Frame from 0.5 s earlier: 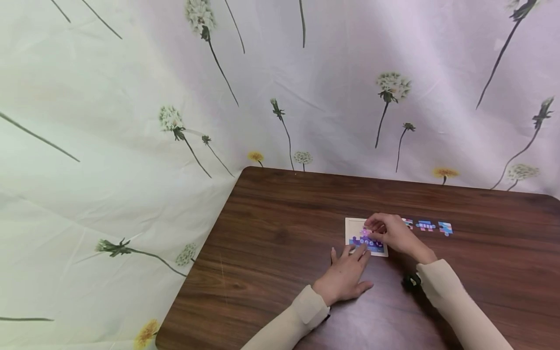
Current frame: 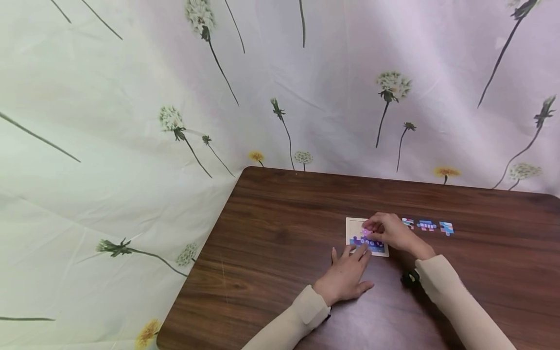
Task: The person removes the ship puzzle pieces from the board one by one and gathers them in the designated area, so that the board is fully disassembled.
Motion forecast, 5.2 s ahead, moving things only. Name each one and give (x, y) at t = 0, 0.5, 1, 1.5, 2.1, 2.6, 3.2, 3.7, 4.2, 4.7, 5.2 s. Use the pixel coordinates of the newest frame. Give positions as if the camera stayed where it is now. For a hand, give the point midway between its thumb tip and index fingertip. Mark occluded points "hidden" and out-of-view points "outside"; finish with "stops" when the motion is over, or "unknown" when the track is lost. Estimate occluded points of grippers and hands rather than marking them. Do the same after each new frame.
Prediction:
pink puzzle piece: (366, 233) (366, 233) (367, 233) (367, 232) (367, 231) (369, 228) (364, 224) (374, 222) (391, 224) (413, 230) (427, 238)
right hand: (353, 231) (356, 226) (353, 233) (354, 232) (353, 231) (355, 229) (353, 223) (363, 218) (377, 220) (398, 230) (412, 234)

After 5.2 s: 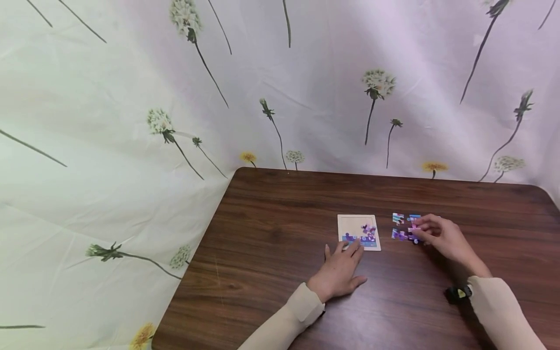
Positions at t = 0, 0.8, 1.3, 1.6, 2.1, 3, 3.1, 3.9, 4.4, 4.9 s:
purple and pink edge puzzle piece: (369, 230) (369, 230) (369, 230) (369, 230) (369, 230) (368, 229) (368, 229) (365, 228) (376, 226) (397, 230)
right hand: (402, 229) (408, 231) (406, 230) (402, 226) (376, 220) (358, 229) (358, 229) (356, 229) (367, 225) (387, 227)

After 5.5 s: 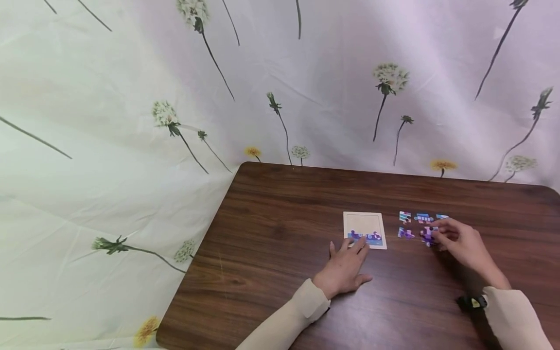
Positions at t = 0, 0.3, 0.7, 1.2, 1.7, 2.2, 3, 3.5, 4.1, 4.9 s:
purple and pink edge puzzle piece: (431, 235) (440, 236) (446, 238) stops
left hand: (359, 260) (359, 261) (359, 260) (359, 260) (358, 261) (358, 260) (365, 267) stops
right hand: (420, 229) (430, 233) (434, 236) (433, 236) (432, 237) (421, 229) (360, 218) (343, 226) stops

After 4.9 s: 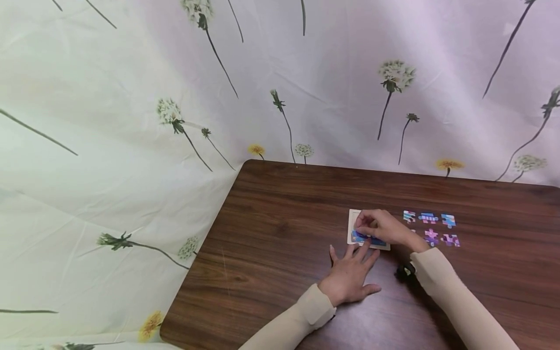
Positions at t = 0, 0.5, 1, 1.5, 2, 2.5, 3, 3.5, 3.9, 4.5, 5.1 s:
blue corner puzzle piece: (358, 235) (361, 230) (377, 225) (397, 231) (407, 244) (408, 248) stops
right hand: (346, 229) (349, 222) (367, 218) (385, 225) (393, 239) (394, 242) (393, 243) (386, 238) (368, 236) (368, 234) (357, 228)

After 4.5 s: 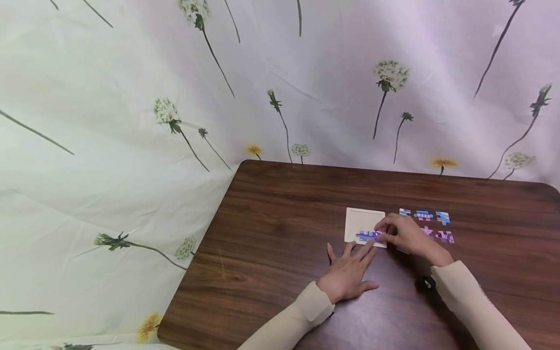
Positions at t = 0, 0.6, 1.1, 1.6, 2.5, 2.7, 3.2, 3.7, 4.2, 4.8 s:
blue edge puzzle piece with ship windows: (366, 236) (366, 236) (365, 235) (365, 235) (364, 236) (365, 236) (364, 237) (365, 236) (368, 232) (396, 228)
right hand: (364, 232) (353, 227) (355, 229) (351, 230) (351, 230) (352, 228) (350, 228) (350, 230) (353, 227) (382, 222)

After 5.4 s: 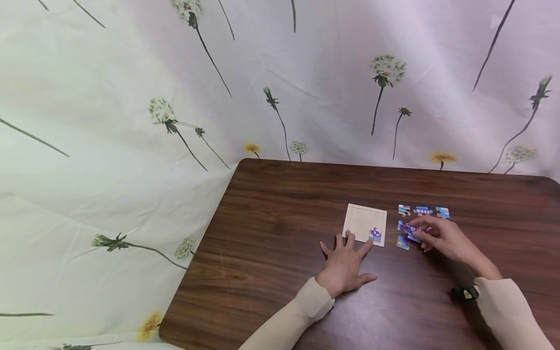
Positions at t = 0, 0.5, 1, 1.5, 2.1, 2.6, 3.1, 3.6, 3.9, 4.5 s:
blue edge puzzle piece with ship windows: (414, 234) (426, 248) (426, 248) (426, 248) (424, 250) hidden hidden hidden hidden hidden
right hand: (401, 230) (415, 243) (417, 244) (415, 243) (400, 236) (382, 228) (365, 230) (361, 234) stops

